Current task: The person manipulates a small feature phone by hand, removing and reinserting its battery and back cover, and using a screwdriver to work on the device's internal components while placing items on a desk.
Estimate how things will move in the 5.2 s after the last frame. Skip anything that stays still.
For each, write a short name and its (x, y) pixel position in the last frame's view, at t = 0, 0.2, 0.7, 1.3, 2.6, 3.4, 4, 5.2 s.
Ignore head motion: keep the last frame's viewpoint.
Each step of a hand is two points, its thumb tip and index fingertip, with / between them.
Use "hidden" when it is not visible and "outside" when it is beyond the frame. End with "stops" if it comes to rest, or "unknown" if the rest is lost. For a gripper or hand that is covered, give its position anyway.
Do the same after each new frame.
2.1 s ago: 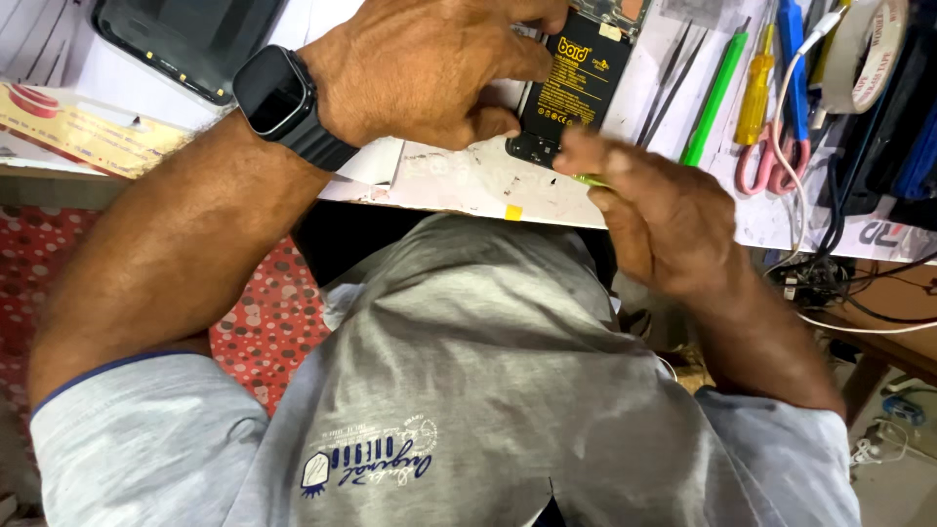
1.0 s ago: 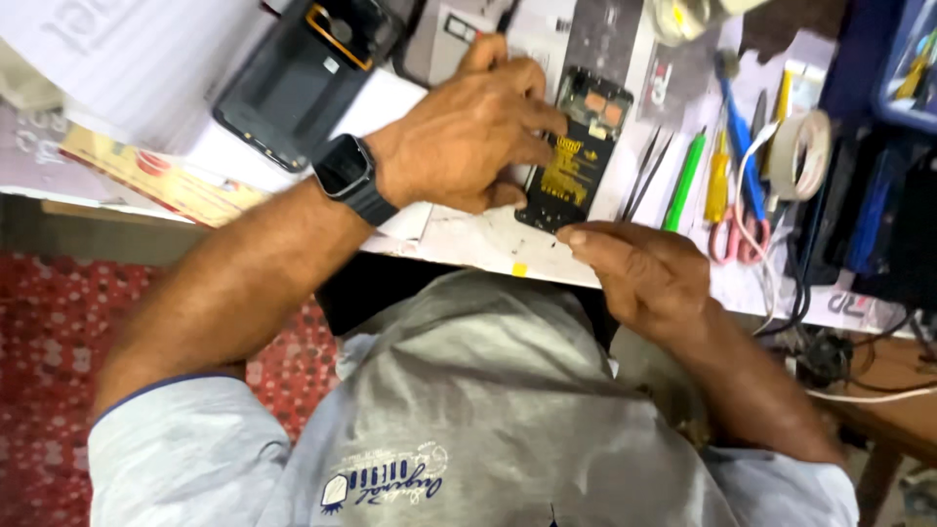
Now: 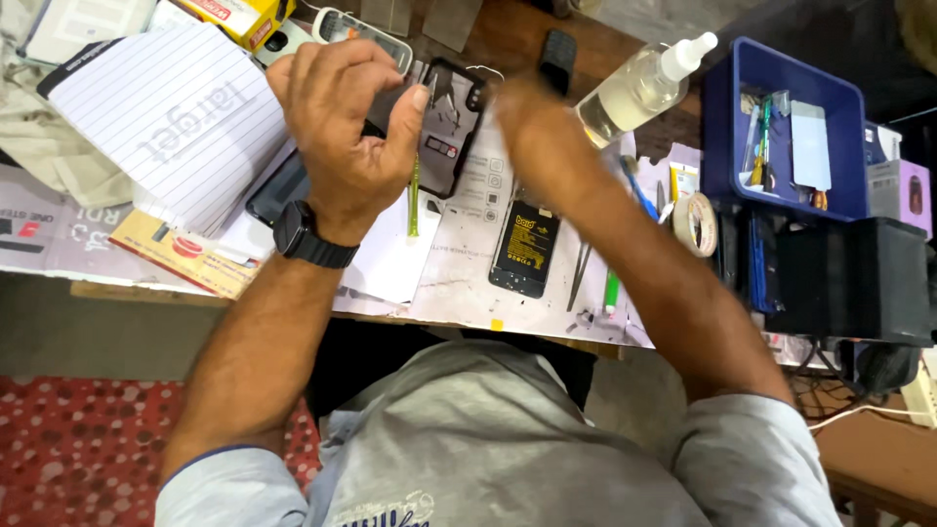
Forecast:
black keypad feature phone: (556, 62) (556, 62) (536, 95) (564, 184) (532, 157) (541, 152) (536, 149) (525, 143)
left hand: (421, 90)/(398, 85) (428, 90)/(406, 85) (461, 131)/(441, 103) (530, 195)/(529, 191) (512, 183)/(511, 160) (518, 179)/(513, 149) (500, 179)/(513, 151) (491, 166)/(488, 133)
right hand: (507, 128)/(491, 101) (536, 76)/(552, 63) (535, 135)/(566, 89) (571, 207)/(587, 146) (531, 192)/(532, 175) (537, 189)/(530, 168) (530, 181)/(532, 168) (603, 106)/(669, 71)

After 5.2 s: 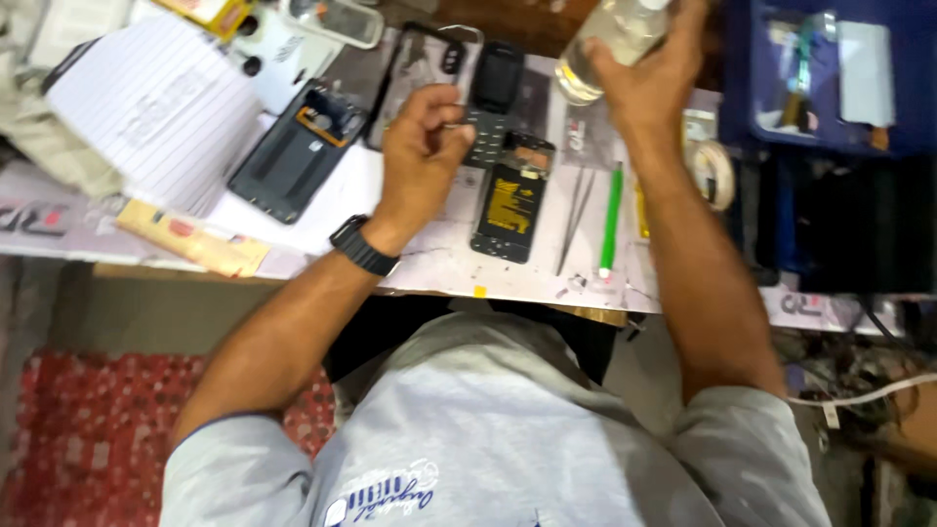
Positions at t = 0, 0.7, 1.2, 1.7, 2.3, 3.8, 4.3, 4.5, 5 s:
black keypad feature phone: (490, 102) (476, 112) (448, 111) (482, 117) (501, 174) (505, 187) (498, 199) (500, 207) (507, 223)
clear spray bottle: (612, 41) (681, 40) (715, 16) stops
opened smartphone with yellow-lettered battery: (512, 198) (512, 198) (505, 202) (583, 217) (588, 201) stops
left hand: (466, 131)/(458, 94) (456, 144)/(449, 95) (434, 135)/(413, 95) (459, 149)/(450, 103) (470, 161)/(472, 132) (488, 191)/(478, 180) (496, 211)/(480, 181) (498, 218)/(482, 187) (494, 220)/(482, 189)
right hand: (595, 42)/outside (693, 48)/outside (474, 257)/(469, 208) (548, 245)/(553, 200) (507, 196)/(493, 149) (516, 220)/(502, 163) (513, 217)/(493, 177) (511, 218)/(489, 184) (511, 216)/(486, 188)

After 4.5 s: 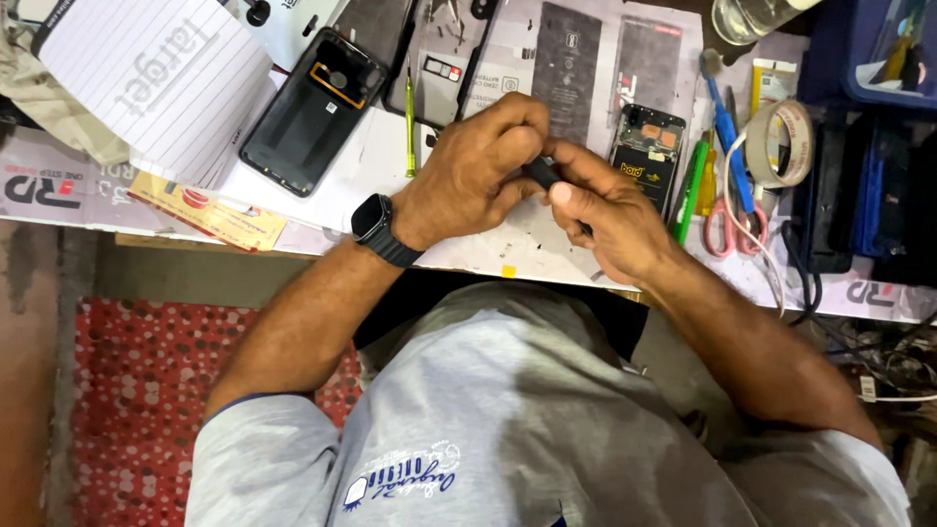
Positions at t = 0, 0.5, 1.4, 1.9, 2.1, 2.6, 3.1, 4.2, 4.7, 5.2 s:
black keypad feature phone: (548, 176) (553, 194) (546, 198) (554, 130) (563, 72) (615, 7) (745, 35) outside outside outside
black feature phone back cover: hidden hidden hidden (543, 110) (556, 63) (584, 34) (590, 37) (601, 73) stops
small black phone battery: hidden hidden hidden hidden hidden hidden (748, 51) (584, 14) (571, 13) (638, 0)
left hand: (545, 188)/(531, 152) (539, 190)/(531, 154) (536, 199)/(535, 157) (554, 82)/(536, 59) (575, 9)/outside outside outside outside/(612, 7) outside/(594, 10) outside
right hand: (559, 188)/(535, 148) (559, 186)/(532, 153) (567, 179)/(530, 162) (577, 121)/(550, 74) (599, 65)/(571, 10) outside (760, 57)/outside (601, 31)/outside (582, 36)/outside (586, 19)/outside

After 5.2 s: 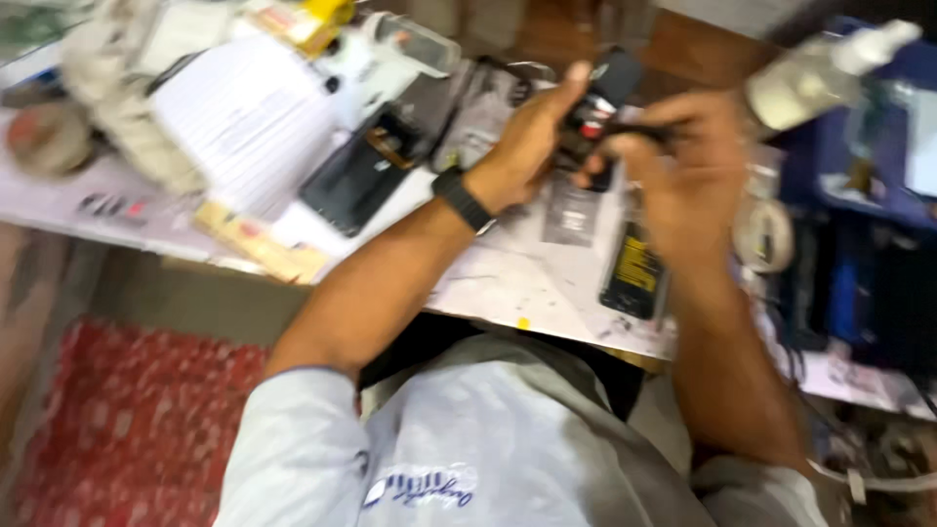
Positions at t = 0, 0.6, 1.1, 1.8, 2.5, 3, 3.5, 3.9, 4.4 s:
black keypad feature phone: (597, 105) (598, 132) (613, 132) (620, 143) (618, 135) (607, 114) (608, 121) (627, 131) (617, 130)
small black phone battery: (638, 135) (662, 161) (663, 172) (664, 163) (606, 153) hidden hidden hidden hidden
left hand: (571, 68)/(601, 113) (576, 84)/(624, 123) (598, 104)/(631, 138) (591, 102)/(639, 150) (592, 98)/(625, 155) (596, 104)/(617, 115) (614, 135)/(609, 109) (616, 135)/(631, 105) (604, 140)/(627, 107)
right hand: (602, 141)/(633, 124) (684, 152)/(670, 139) (677, 175)/(660, 148) (681, 165)/(697, 141) (609, 159)/(620, 141) (620, 140)/(640, 130) (624, 154)/(629, 141) (636, 153)/(646, 151) (634, 148)/(638, 146)

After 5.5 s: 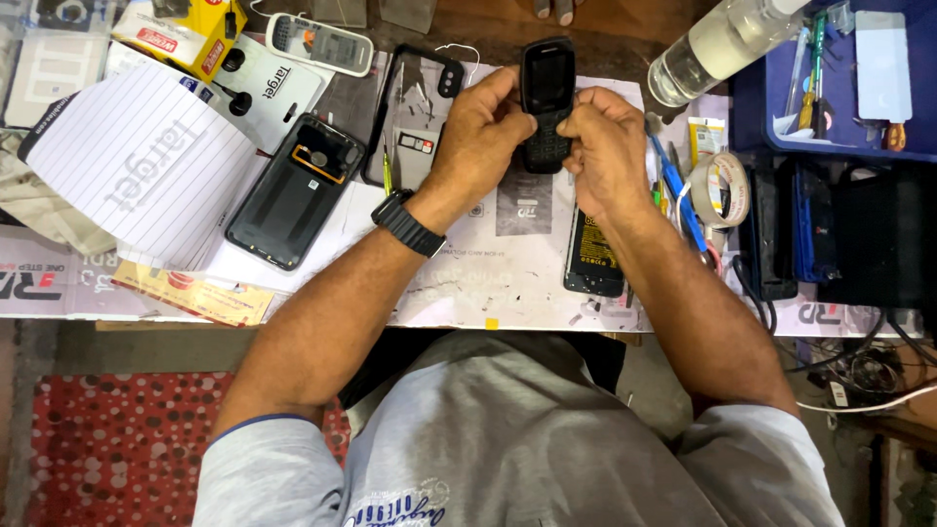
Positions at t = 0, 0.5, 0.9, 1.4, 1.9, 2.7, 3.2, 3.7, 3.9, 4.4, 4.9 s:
black keypad feature phone: (548, 104) (547, 105) (551, 102) (549, 100) (545, 102) (544, 99) (545, 100) (535, 92) (531, 89) (521, 95) (525, 102)
left hand: (531, 124)/(548, 94) (531, 121)/(550, 94) (537, 122)/(549, 90) (537, 118)/(545, 90) (534, 120)/(543, 91) (526, 107)/(543, 83) (530, 112)/(541, 94) (520, 97)/(532, 85) (511, 84)/(524, 78) (504, 80)/(519, 78) (511, 88)/(527, 84)
right hand: (568, 120)/(572, 116) (569, 120)/(574, 119) (573, 117)/(580, 120) (570, 117)/(575, 116) (567, 118)/(572, 118) (566, 117)/(566, 116) (568, 117)/(570, 115) (582, 103)/(578, 101) (586, 153)/(575, 136) (576, 268)/(524, 162) (578, 267)/(538, 146)

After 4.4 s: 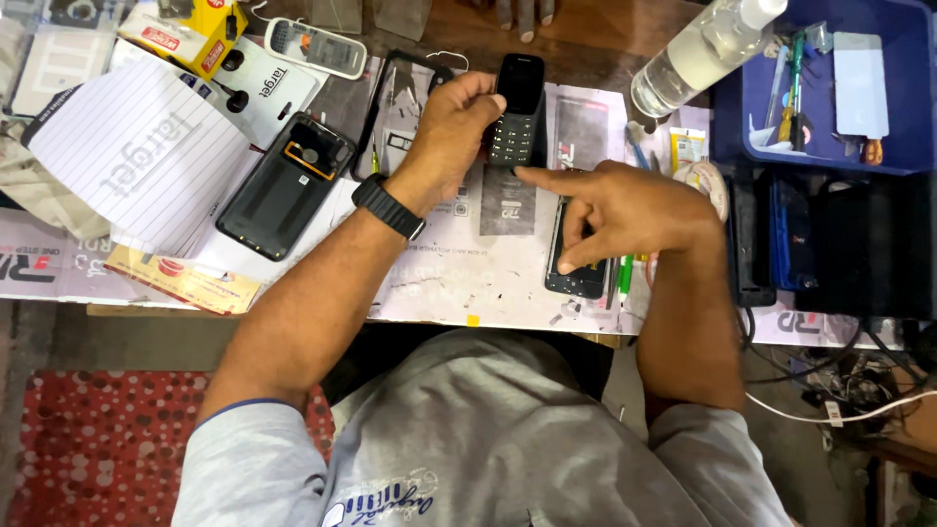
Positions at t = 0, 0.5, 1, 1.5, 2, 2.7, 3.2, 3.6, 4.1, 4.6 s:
left hand: (502, 97)/(515, 96) (508, 104)/(522, 101) (513, 115)/(528, 99) (513, 106)/(527, 95) (513, 97)/(526, 88) (428, 44)/(535, 70) (485, 82)/(551, 90) (470, 61)/(552, 103) (482, 84)/(542, 101) (492, 87)/(537, 117)
right hand: (567, 269)/(518, 170) (569, 269)/(532, 156) (543, 192)/(565, 71) (537, 193)/(590, 100) (824, 87)/(677, 28) (785, 80)/(663, 30) (616, 101)/(612, 76) (517, 171)/(526, 123) stops

